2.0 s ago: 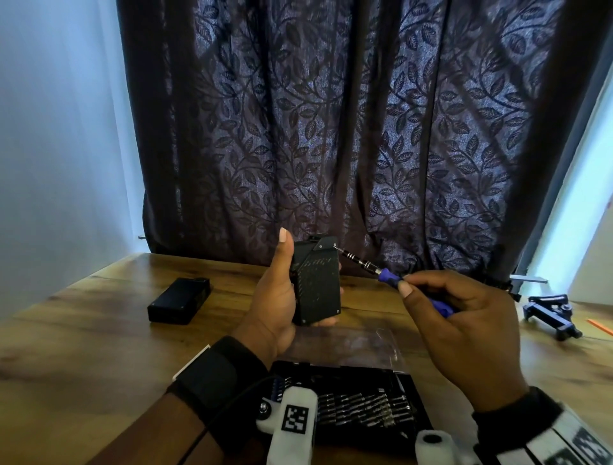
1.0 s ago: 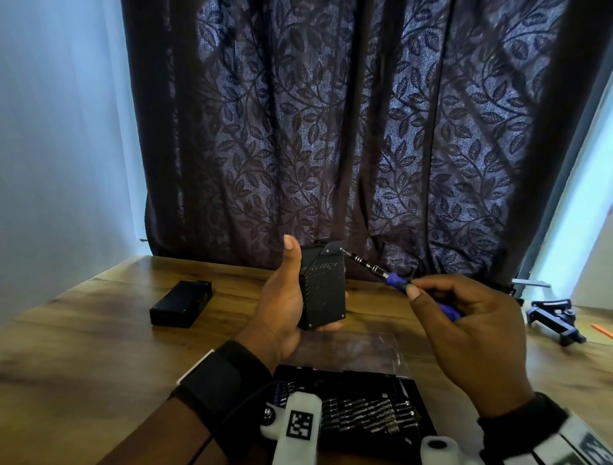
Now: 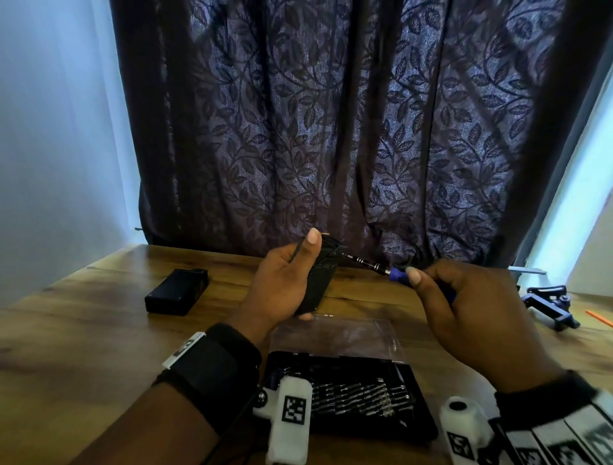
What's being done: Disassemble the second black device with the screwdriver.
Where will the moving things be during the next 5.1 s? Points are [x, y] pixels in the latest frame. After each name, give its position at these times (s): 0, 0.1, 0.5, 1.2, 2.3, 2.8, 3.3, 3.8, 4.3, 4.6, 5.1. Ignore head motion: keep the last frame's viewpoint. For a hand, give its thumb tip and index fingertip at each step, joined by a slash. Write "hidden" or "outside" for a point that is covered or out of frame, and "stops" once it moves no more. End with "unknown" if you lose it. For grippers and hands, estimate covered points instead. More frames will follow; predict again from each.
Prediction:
left hand: [320, 227]/[322, 270] [322, 223]/[321, 269] [318, 223]/[321, 269] [318, 223]/[326, 267] [320, 228]/[325, 268] [322, 232]/[329, 270] [315, 228]/[337, 272] [316, 228]/[343, 271] [315, 228]/[340, 275] [327, 229]/[326, 273] [333, 233]/[322, 279]
right hand: [409, 271]/[423, 301] [403, 276]/[416, 293] [413, 270]/[430, 307] [399, 286]/[424, 292] [399, 287]/[419, 298] [405, 281]/[424, 306] [399, 280]/[404, 288] [400, 280]/[405, 289] [395, 292]/[406, 293] [392, 289]/[402, 292] [393, 300]/[414, 295]

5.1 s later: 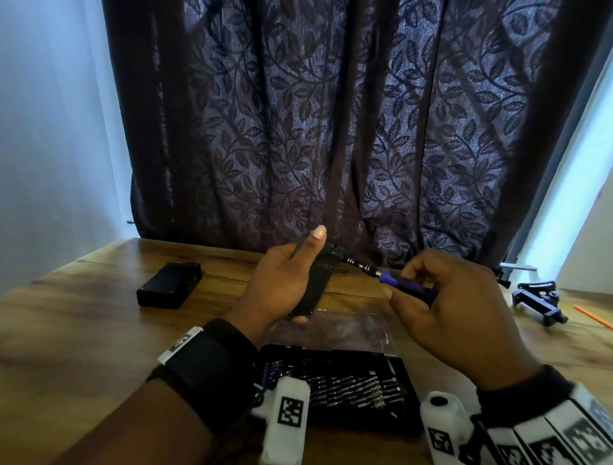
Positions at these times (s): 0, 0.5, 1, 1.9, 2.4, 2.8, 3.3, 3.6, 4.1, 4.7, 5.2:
black rectangular device with corner screws: [317, 277] [320, 281] [321, 284] [294, 255] [296, 252] [295, 253] [312, 261] stops
blue and black screwdriver: [390, 279] [385, 282] [387, 284] [375, 293] [371, 298] [369, 301] [373, 306] [370, 304] [373, 307] stops
left hand: [327, 226]/[315, 273] [331, 234]/[319, 282] [332, 236]/[320, 283] [300, 222]/[307, 237] [268, 205]/[308, 237] [264, 207]/[306, 238] [294, 210]/[314, 245] [293, 208]/[313, 240] stops
right hand: [385, 293]/[406, 288] [389, 281]/[399, 300] [389, 288]/[404, 302] [375, 294]/[381, 294] [375, 302]/[378, 300] [373, 304]/[378, 302] [378, 320]/[390, 311] [374, 298]/[399, 328] [374, 303]/[402, 329] [372, 334]/[389, 316] [374, 323]/[386, 329]

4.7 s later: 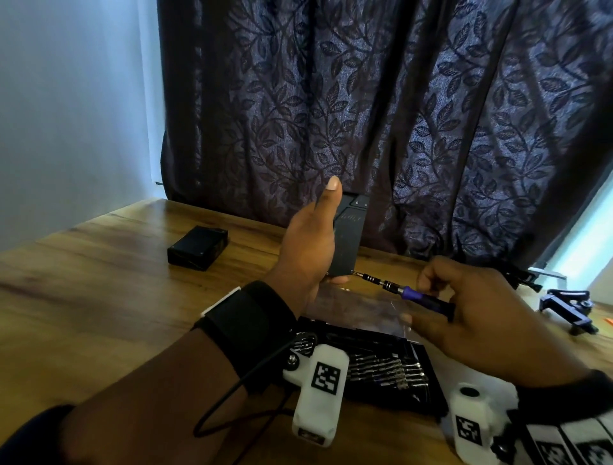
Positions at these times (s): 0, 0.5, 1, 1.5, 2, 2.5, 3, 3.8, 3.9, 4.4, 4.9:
black rectangular device with corner screws: [346, 234] [347, 236] [336, 224] [341, 229] [344, 232] [346, 239] [349, 242] [343, 227] stops
blue and black screwdriver: [410, 293] [408, 294] [410, 274] [406, 282] [408, 284] [412, 288] [415, 291] [419, 274] [411, 279] [409, 280] [417, 281]
left hand: [333, 179]/[351, 214] [335, 179]/[351, 213] [316, 167]/[340, 205] [323, 168]/[334, 201] [326, 172]/[342, 210] [334, 180]/[348, 217] [336, 184]/[352, 223] [316, 189]/[345, 212] [317, 190]/[345, 213] [319, 190]/[348, 209] [342, 187]/[354, 208]
right hand: [404, 317]/[424, 302] [409, 307]/[420, 314] [423, 291]/[418, 270] [422, 286]/[414, 290] [422, 288]/[427, 297] [411, 303]/[431, 303] [414, 305]/[429, 296] [431, 275]/[432, 280] [420, 278]/[423, 281] [419, 282]/[420, 283] [418, 296]/[441, 290]

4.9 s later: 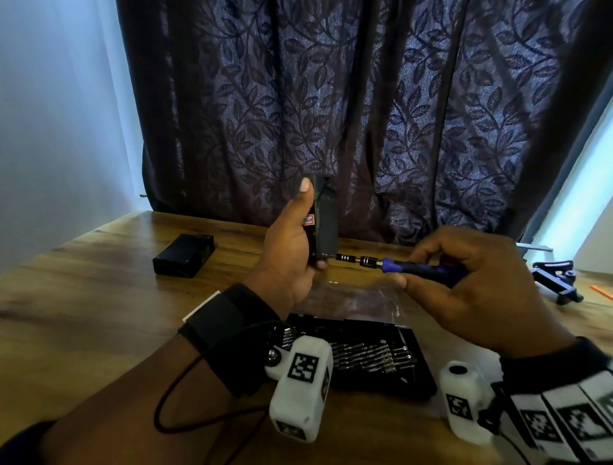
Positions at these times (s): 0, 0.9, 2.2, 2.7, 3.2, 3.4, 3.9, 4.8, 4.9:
black rectangular device with corner screws: [323, 218] [334, 222] [335, 227] [341, 231] [350, 242] [350, 248] [342, 241] stops
blue and black screwdriver: [393, 266] [400, 268] [400, 272] [402, 274] [407, 281] [412, 286] [409, 282] [403, 281] [409, 281]
left hand: [313, 181]/[330, 202] [318, 185]/[339, 199] [318, 191]/[333, 196] [326, 194]/[345, 201] [338, 203]/[352, 211] [340, 211]/[350, 217] [328, 205]/[339, 209] stops
right hand: [395, 281]/[416, 273] [410, 272]/[414, 273] [394, 284]/[413, 276] [403, 270]/[411, 274] [407, 268]/[426, 295] [406, 303]/[421, 288] [402, 295]/[415, 287] [402, 278]/[410, 285] [402, 293]/[415, 282]

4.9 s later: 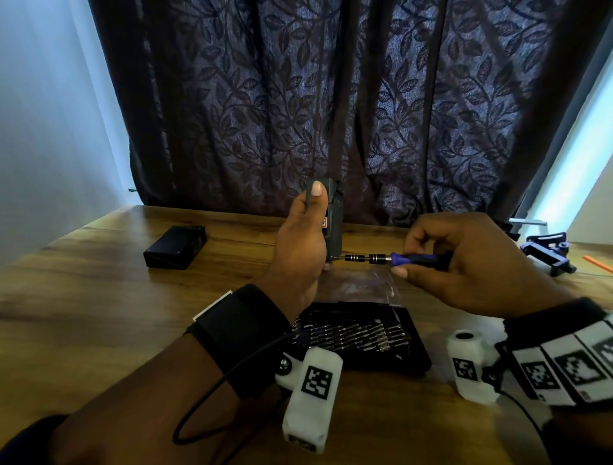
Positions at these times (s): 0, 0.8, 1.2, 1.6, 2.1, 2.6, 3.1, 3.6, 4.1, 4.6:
black rectangular device with corner screws: [331, 220] [327, 202] [326, 201] [328, 202] [331, 214] [345, 227] [344, 221] [377, 235] [378, 245] [376, 245]
blue and black screwdriver: [399, 259] [390, 250] [388, 248] [387, 248] [400, 231] [411, 210] [417, 206] [424, 201] [413, 213] [416, 221]
left hand: [312, 183]/[327, 192] [283, 178]/[340, 183] [280, 178]/[341, 185] [283, 179]/[342, 187] [290, 180]/[352, 192] [313, 176]/[362, 207] [343, 195]/[353, 196] [406, 226]/[390, 208] [366, 202]/[383, 208] [351, 200]/[377, 208]
right hand: [393, 271]/[406, 259] [389, 253]/[389, 251] [387, 252]/[392, 248] [386, 253]/[388, 253] [400, 238]/[403, 235] [416, 216]/[418, 212] [422, 211]/[422, 210] [395, 226]/[394, 225] [409, 229]/[390, 233] [407, 227]/[387, 234]

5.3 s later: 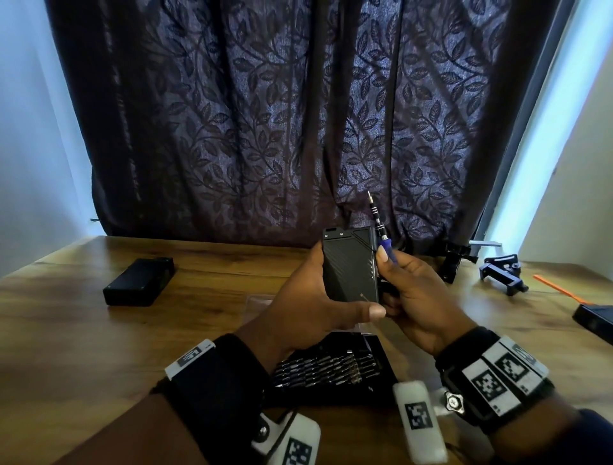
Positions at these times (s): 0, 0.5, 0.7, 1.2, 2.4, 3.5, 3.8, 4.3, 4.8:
black rectangular device with corner screws: [350, 268] [348, 268] [347, 269] [341, 260] [247, 229] [254, 229] [252, 229] [255, 230] [259, 229]
blue and black screwdriver: [387, 247] [385, 247] [384, 248] [373, 280] [339, 272] [343, 270] [343, 272] [345, 270] [350, 269]
left hand: [376, 313]/[355, 248] [371, 310]/[355, 246] [371, 309]/[354, 243] [360, 302]/[339, 230] [243, 205]/[247, 212] [254, 208]/[254, 212] [251, 207]/[252, 211] [253, 207]/[253, 211] [257, 207]/[254, 211]
right hand: [381, 250]/[360, 262] [381, 251]/[359, 263] [380, 252]/[356, 262] [373, 253]/[357, 276] [344, 282]/[339, 265] [349, 279]/[345, 264] [350, 279]/[347, 266] [351, 277]/[347, 264] [356, 276]/[351, 265]

